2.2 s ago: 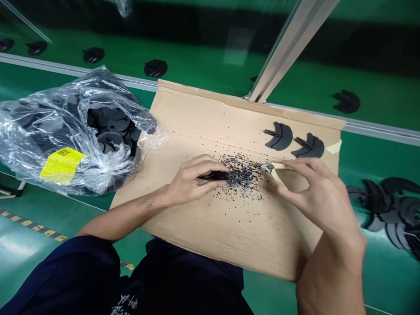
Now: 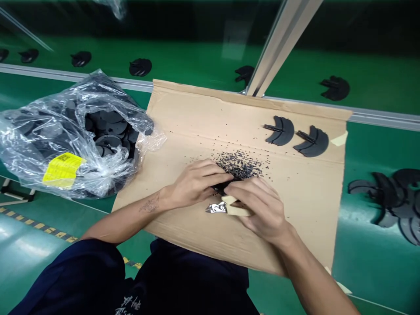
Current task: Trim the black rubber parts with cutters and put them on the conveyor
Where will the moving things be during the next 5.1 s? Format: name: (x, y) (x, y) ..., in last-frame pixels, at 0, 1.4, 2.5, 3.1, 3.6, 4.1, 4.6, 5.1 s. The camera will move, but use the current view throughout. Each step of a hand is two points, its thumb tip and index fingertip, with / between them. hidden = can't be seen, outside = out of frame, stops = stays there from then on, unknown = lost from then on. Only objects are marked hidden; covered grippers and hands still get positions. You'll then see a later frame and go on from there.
cutters with cream handles: (228, 207) (249, 186) (274, 157) (280, 163) stops
black curved rubber part: (223, 185) (225, 186) (203, 112) (183, 68) (171, 56) stops
black curved rubber part: (245, 75) (245, 75) (245, 75) (245, 75) (259, 95) (257, 192) (279, 194) (271, 195)
black rubber disc: hidden hidden hidden hidden hidden hidden (143, 130) (234, 178)
left hand: (219, 181)/(233, 177) (220, 183)/(233, 178) (176, 96)/(201, 115) (213, 71)/(209, 62) (224, 98)/(222, 102) (133, 125)/(132, 130) (137, 121)/(136, 115) (222, 174)/(233, 174)
right hand: (230, 197)/(226, 188) (249, 179)/(243, 172) (277, 161)/(276, 150) (286, 166)/(279, 158) (274, 166)/(296, 138) (246, 183)/(237, 170) (254, 172)/(239, 173) (254, 174)/(242, 179)

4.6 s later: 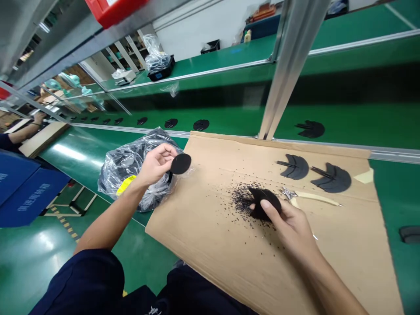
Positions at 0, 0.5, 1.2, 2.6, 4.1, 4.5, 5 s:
black curved rubber part: (265, 203) (258, 206) (254, 205) (239, 219) (234, 229) stops
black rubber disc: (180, 164) (245, 203) (245, 203) hidden hidden hidden hidden
left hand: (179, 158)/(178, 155) (235, 199)/(244, 200) (241, 202)/(242, 194) (242, 221)/(243, 213) (241, 225)/(238, 223) (234, 225)/(235, 222) (239, 221)/(237, 221)
right hand: (260, 198)/(250, 201) (259, 199)/(253, 205) (248, 206)/(251, 202) (243, 217)/(243, 225) (242, 223)/(236, 220) (238, 223)/(235, 220) (242, 223)/(240, 220)

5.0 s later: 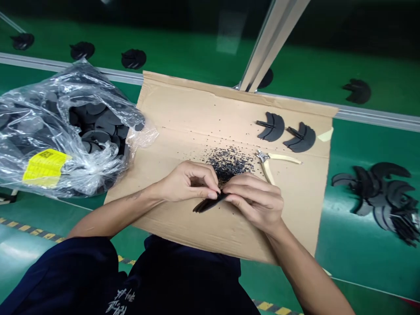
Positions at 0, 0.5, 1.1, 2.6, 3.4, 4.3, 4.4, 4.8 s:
cutters with cream handles: (269, 161) (271, 162) (248, 165) (238, 178) (241, 175) (244, 175) stops
black curved rubber part: (210, 202) (212, 172) (211, 169) (213, 171) (213, 174) (218, 173) stops
left hand: (220, 195)/(218, 193) (220, 178)/(229, 167) (216, 170)/(227, 154) (217, 179)/(221, 167) (219, 176)/(217, 164) (213, 172)/(224, 165) stops
right hand: (223, 194)/(221, 193) (258, 172)/(269, 150) (242, 169)/(245, 147) (232, 182)/(230, 167) (228, 180)/(234, 168) (240, 176)/(235, 161) (240, 175)/(235, 160) (241, 172)/(240, 158)

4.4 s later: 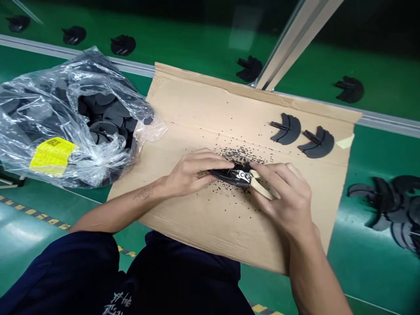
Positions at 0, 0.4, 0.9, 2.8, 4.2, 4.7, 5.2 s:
cutters with cream handles: (255, 179) (258, 180) (254, 183) (287, 160) (292, 173) stops
black curved rubber part: (230, 177) (232, 177) (232, 183) (210, 90) (169, 50) stops
black curved rubber part: (250, 68) (250, 68) (250, 68) (250, 68) (257, 178) (257, 167) (251, 178)
black rubber disc: hidden hidden hidden hidden hidden (113, 119) (234, 176)
left hand: (224, 173)/(238, 166) (224, 175)/(238, 167) (226, 181)/(239, 174) (190, 69)/(212, 76) (149, 118)/(152, 121) (115, 104)/(126, 100) (220, 167)/(251, 173)
right hand: (252, 179)/(249, 163) (254, 176)/(254, 161) (251, 177)/(250, 162) (283, 166)/(287, 158) (249, 181)/(245, 163) (258, 165)/(257, 154) (252, 178)/(243, 168)

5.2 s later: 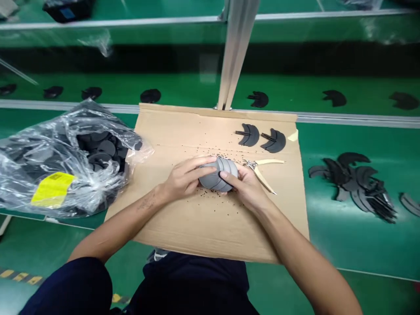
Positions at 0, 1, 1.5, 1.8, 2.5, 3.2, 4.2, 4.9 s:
black curved rubber part: (222, 174) (217, 179) (214, 181) (209, 182) (207, 187) (211, 186) (210, 188) (208, 183)
left hand: (197, 170)/(219, 169) (210, 175)/(210, 170) (212, 182)/(213, 171) (212, 185)/(213, 173) (210, 187)/(210, 178) (202, 181)/(214, 179) (201, 185)/(212, 182) (209, 188)/(214, 176)
right hand: (219, 171)/(215, 168) (213, 177)/(216, 175) (212, 182)/(213, 180) (211, 185)/(209, 184) (211, 187)/(209, 189) (208, 188)/(208, 187) (214, 189)/(211, 184) (213, 185)/(213, 177)

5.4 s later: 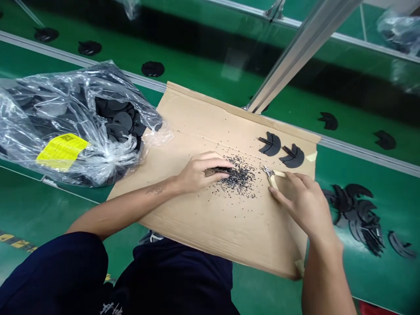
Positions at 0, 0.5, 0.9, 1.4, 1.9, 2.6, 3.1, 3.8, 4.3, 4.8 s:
cutters with cream handles: (274, 178) (251, 172) (249, 176) (249, 177) (251, 176) (240, 187) (260, 175) (252, 180) stops
black curved rubber part: (220, 171) (221, 167) (223, 171) (224, 173) (222, 173) (228, 170) (230, 173) (232, 182) stops
left hand: (230, 175)/(235, 167) (229, 173)/(233, 164) (229, 177)/(235, 166) (229, 178)/(236, 169) (229, 179)/(236, 169) (230, 172)/(226, 164) (223, 168)/(236, 165) (227, 175)/(243, 171) (226, 172)/(242, 170) (226, 176)/(243, 171)
right hand: (271, 187)/(281, 170) (243, 179)/(244, 163) (240, 186)/(246, 165) (242, 185)/(247, 166) (244, 183)/(247, 168) (234, 194)/(236, 176) (249, 182)/(257, 164) (246, 184)/(249, 168) stops

